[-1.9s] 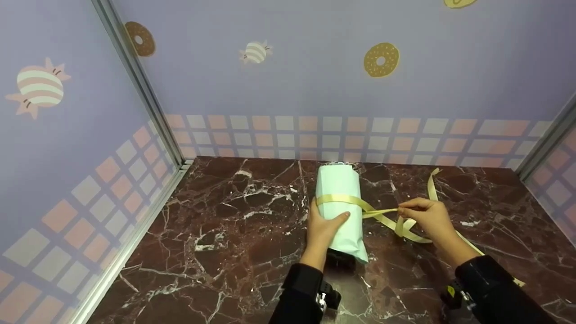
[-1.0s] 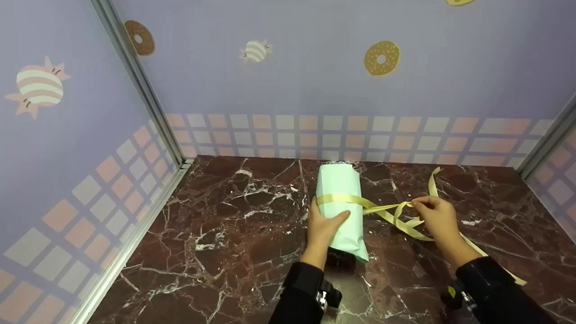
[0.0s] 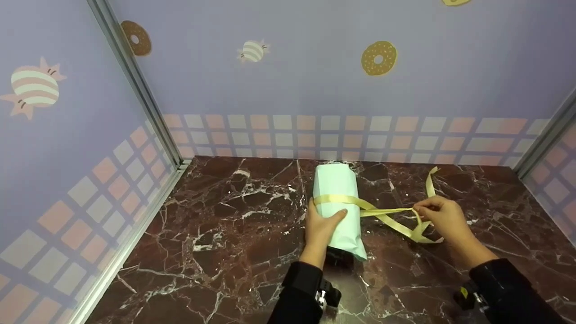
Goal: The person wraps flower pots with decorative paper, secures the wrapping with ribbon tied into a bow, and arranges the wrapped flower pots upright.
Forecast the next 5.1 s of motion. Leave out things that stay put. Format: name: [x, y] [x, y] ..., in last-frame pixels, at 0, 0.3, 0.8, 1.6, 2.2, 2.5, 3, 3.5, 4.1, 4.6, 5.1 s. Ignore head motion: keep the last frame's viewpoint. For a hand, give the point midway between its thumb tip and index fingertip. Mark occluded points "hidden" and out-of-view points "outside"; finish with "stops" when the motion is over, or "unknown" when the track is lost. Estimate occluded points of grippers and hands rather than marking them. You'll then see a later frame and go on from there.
yellow ribbon: [378, 212] [378, 210] [377, 210] [389, 214] [387, 220] [383, 229] [369, 222] [365, 217] [366, 210] [360, 177] [355, 180]
left hand: [324, 199] [323, 200] [323, 200] [324, 200] [323, 199] [324, 200] [319, 198] [316, 197] [322, 198] [332, 193] [343, 195]
right hand: [412, 205] [418, 199] [418, 197] [445, 201] [462, 177] [415, 197] [365, 219] [363, 225] [373, 198] [359, 176] [359, 170]

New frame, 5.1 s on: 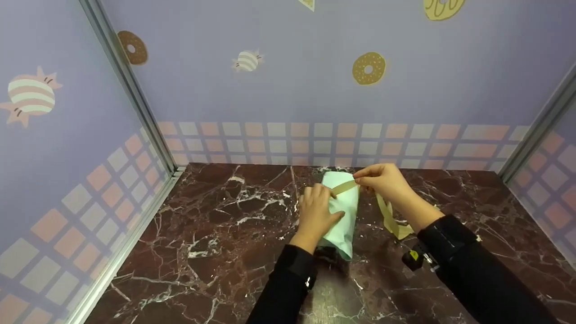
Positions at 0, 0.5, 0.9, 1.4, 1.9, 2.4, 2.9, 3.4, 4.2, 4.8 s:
yellow ribbon: [347, 185] [344, 182] [338, 181] [341, 184] [345, 186] [341, 195] [340, 198] [340, 195] [335, 197] [335, 197]
left hand: [336, 200] [337, 198] [341, 190] [335, 191] [334, 186] [326, 184] stops
right hand: [352, 175] [349, 171] [340, 171] [342, 173] [349, 177] [368, 178] [351, 205] [355, 188] [337, 128] [320, 163]

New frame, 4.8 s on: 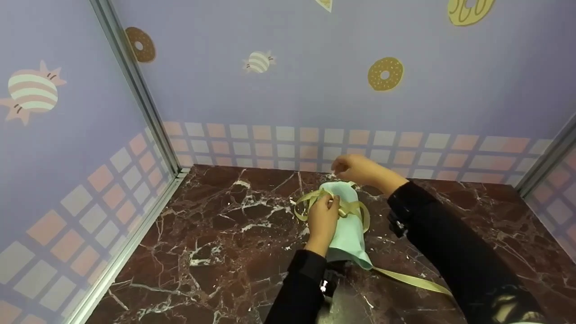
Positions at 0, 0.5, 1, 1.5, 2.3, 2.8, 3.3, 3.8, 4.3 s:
left hand: [334, 198] [333, 197] [334, 198] [335, 195] [335, 196] [335, 200] [330, 202] [320, 204] [317, 198]
right hand: [331, 171] [341, 196] [341, 201] [341, 189] [340, 197] [346, 198] [357, 209] [362, 199] [359, 197]

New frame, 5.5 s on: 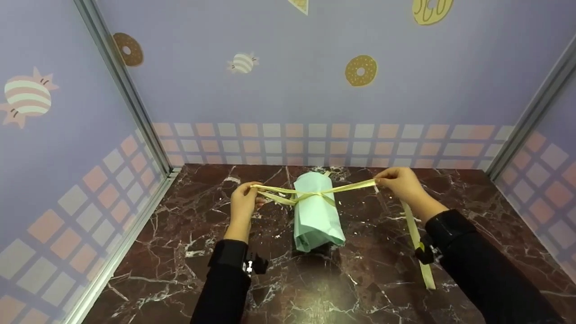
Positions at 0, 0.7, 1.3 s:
left hand: [257, 182] [244, 181] [238, 184]
right hand: [372, 177] [382, 175] [393, 179]

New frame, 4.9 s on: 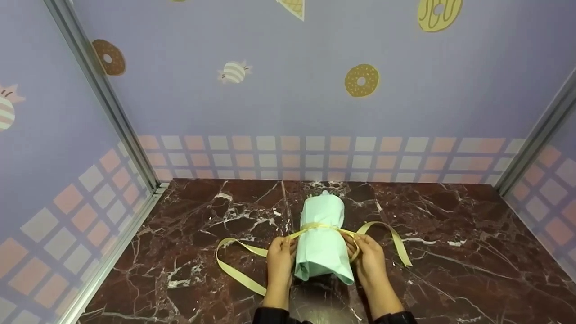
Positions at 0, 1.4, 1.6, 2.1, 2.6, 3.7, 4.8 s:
flower pot wrapped in mint green paper: [322, 238] [335, 275] [336, 281] [336, 280] [337, 280] [336, 280] [343, 283]
yellow ribbon: [320, 226] [331, 262] [332, 267] [331, 267] [332, 266] [331, 266] [338, 268]
left hand: [289, 234] [295, 274] [294, 276] [294, 275] [294, 277] [296, 275] [300, 278]
right hand: [350, 231] [364, 270] [365, 275] [364, 273] [366, 275] [359, 275] [373, 271]

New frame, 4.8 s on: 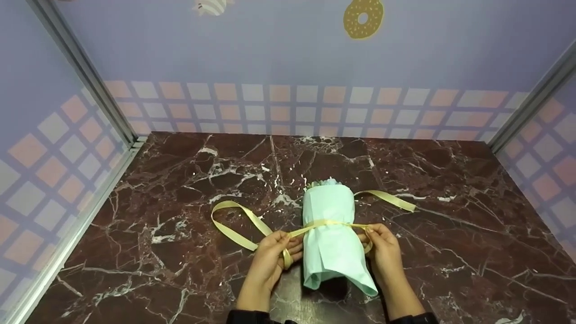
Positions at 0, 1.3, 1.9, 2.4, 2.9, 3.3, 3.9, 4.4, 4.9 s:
left hand: [289, 233] [290, 234] [293, 226] [310, 217] [321, 199] [329, 188] [321, 187] [320, 188] [325, 189]
right hand: [363, 226] [358, 223] [355, 222] [354, 223] [354, 223] [354, 222] [360, 224] [365, 201] [344, 179]

